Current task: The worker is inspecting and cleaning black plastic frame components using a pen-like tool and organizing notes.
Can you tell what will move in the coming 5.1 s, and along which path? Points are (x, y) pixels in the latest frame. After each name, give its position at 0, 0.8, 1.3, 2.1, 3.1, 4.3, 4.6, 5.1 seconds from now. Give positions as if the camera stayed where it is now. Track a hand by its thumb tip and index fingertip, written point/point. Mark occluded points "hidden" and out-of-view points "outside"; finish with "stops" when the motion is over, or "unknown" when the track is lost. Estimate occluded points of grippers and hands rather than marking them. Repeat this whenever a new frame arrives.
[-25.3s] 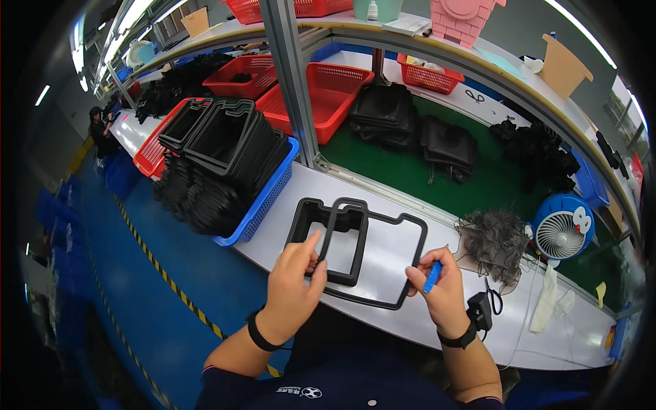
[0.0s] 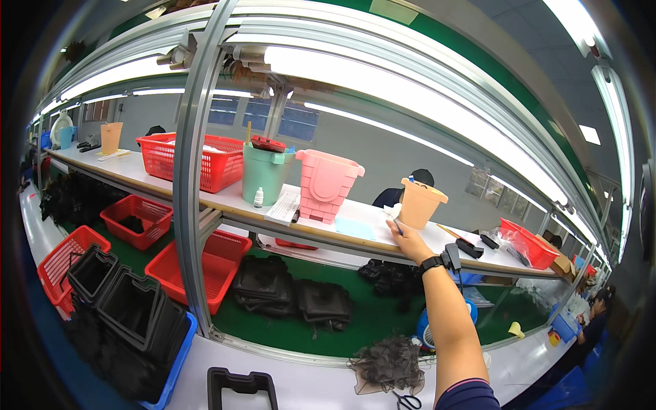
blue pen-like tool: hidden (421, 214) (396, 278) (373, 404) stops
right hand: (392, 225)/(389, 226) (400, 217)/(389, 216) (385, 286)/(377, 285) outside outside outside outside outside

